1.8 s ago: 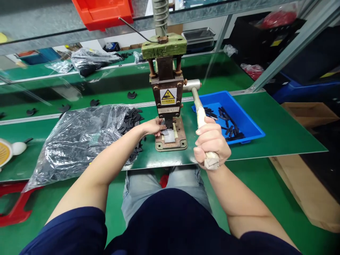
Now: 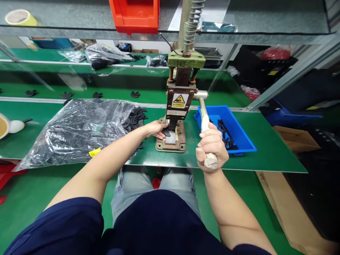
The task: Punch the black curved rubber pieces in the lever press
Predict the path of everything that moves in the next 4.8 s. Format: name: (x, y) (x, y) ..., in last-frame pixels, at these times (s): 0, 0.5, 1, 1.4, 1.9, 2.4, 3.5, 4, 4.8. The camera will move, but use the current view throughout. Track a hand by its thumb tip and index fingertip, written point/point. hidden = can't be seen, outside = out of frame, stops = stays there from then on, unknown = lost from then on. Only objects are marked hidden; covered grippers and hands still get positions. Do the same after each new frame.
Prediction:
black curved rubber piece: hidden hidden hidden hidden hidden (152, 125) (161, 129) (151, 131) (164, 129)
left hand: (172, 126)/(167, 128) (170, 129)/(167, 130) (165, 119)/(163, 122) (140, 126)/(143, 120) (144, 129)/(144, 120) (149, 124)/(150, 124) (158, 132)/(161, 126) (149, 131)/(150, 129) (167, 129)/(162, 130)

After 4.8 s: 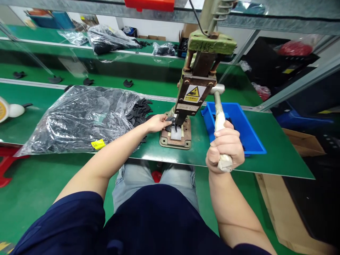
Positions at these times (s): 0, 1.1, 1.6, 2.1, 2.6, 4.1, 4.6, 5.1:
press lever with taped handle: (220, 120) (279, 78) stops
black curved rubber piece: (176, 127) (172, 126) (169, 141) (165, 140) (170, 143) hidden hidden hidden
black curved rubber piece: (169, 123) (169, 124) (166, 136) (162, 136) (166, 139) hidden hidden hidden
left hand: (173, 123)/(168, 124) (172, 123)/(165, 125) (173, 136)/(163, 137) (168, 133)/(160, 133) (171, 136)/(163, 134) (162, 139)/(161, 142) stops
right hand: (210, 148)/(214, 151) (255, 111)/(267, 87) (170, 139)/(171, 137) (170, 140)/(169, 139) (171, 143)/(169, 142) (215, 135)/(219, 130) (217, 136)/(221, 132) unknown

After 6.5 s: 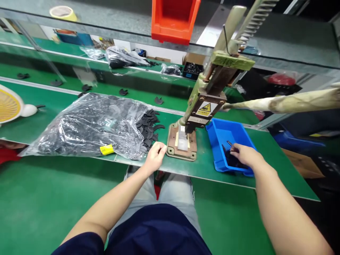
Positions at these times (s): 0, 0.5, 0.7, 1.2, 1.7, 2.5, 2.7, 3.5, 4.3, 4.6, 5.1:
press lever with taped handle: (282, 103) (282, 103) (282, 103) (282, 103) (282, 103) (233, 138) (232, 137) (232, 135) (235, 139) stops
small black slotted clip: (230, 145) (200, 152) (182, 156) (180, 159) (179, 145) hidden hidden hidden hidden hidden hidden
black curved rubber piece: hidden hidden hidden hidden hidden hidden hidden (167, 129) (167, 134) (179, 138) (178, 137)
left hand: (165, 147)/(165, 153) (179, 152)/(178, 145) (181, 160)/(182, 155) (179, 163)/(180, 159) (180, 144)/(177, 142) (174, 134)/(177, 134) (159, 124)/(160, 122) (165, 135)/(166, 127) (171, 131)/(166, 132) (183, 136)/(177, 135) (185, 136)/(178, 133)
right hand: (230, 153)/(232, 151) (208, 149)/(209, 150) (184, 154)/(184, 157) (184, 156)/(182, 157) (216, 141)/(214, 137) (221, 162)/(227, 168) (221, 161)/(226, 167) (221, 162)/(227, 166) (223, 162)/(227, 167) stops

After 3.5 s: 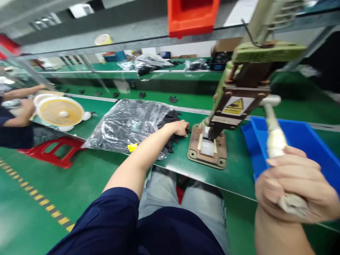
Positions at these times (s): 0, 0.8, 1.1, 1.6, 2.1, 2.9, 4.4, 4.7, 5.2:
press lever with taped handle: (277, 142) (269, 144) (270, 144) (270, 146) (271, 145) (273, 143) stops
black curved rubber piece: (188, 131) (187, 137) (201, 141) (200, 140) (204, 142) stops
black curved rubber piece: hidden hidden hidden hidden hidden (179, 135) (198, 138) stops
left hand: (185, 137)/(187, 129) (192, 134)/(186, 134) (206, 140)/(199, 138) (209, 139)/(200, 136) (210, 139)/(204, 137) (176, 137)/(175, 134) (205, 138)/(195, 138) stops

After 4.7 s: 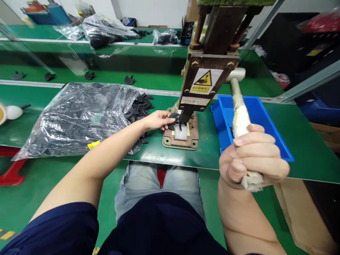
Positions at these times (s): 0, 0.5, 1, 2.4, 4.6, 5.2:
press lever with taped handle: (241, 120) (241, 120) outside stops
black curved rubber piece: (180, 125) (180, 125) (178, 123) (176, 139) hidden hidden
black curved rubber piece: (173, 120) (173, 121) (170, 122) (170, 142) hidden hidden
small black slotted clip: hidden hidden hidden hidden (248, 125) (198, 148)
left hand: (178, 121)/(170, 122) (178, 122)/(169, 123) (177, 121)/(167, 124) (172, 138)/(163, 140) (163, 137)/(162, 136) (187, 156)/(191, 143)

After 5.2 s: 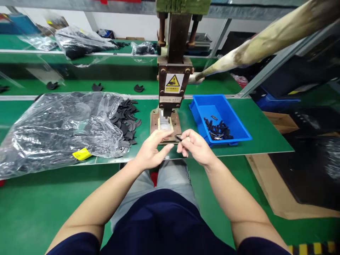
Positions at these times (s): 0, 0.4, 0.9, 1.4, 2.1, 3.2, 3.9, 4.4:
press lever with taped handle: (260, 46) (260, 46) (260, 46) (230, 95) (204, 109) stops
small black slotted clip: (179, 137) (169, 147) (161, 127) hidden hidden hidden hidden hidden
black curved rubber piece: hidden hidden hidden hidden hidden (138, 110) (159, 121) (160, 122)
left hand: (171, 145)/(173, 134) (165, 153)/(169, 147) (157, 129)/(159, 128) (160, 122)/(163, 122) (132, 122)/(134, 119) (147, 111)/(139, 112) (166, 118)/(157, 119) (168, 122)/(162, 120)
right hand: (182, 139)/(181, 138) (172, 143)/(173, 145) (194, 116)/(191, 120) (216, 94)/(224, 95) (195, 135)/(198, 137) (198, 135)/(200, 137) (199, 136)/(201, 137) (200, 136)/(201, 137)

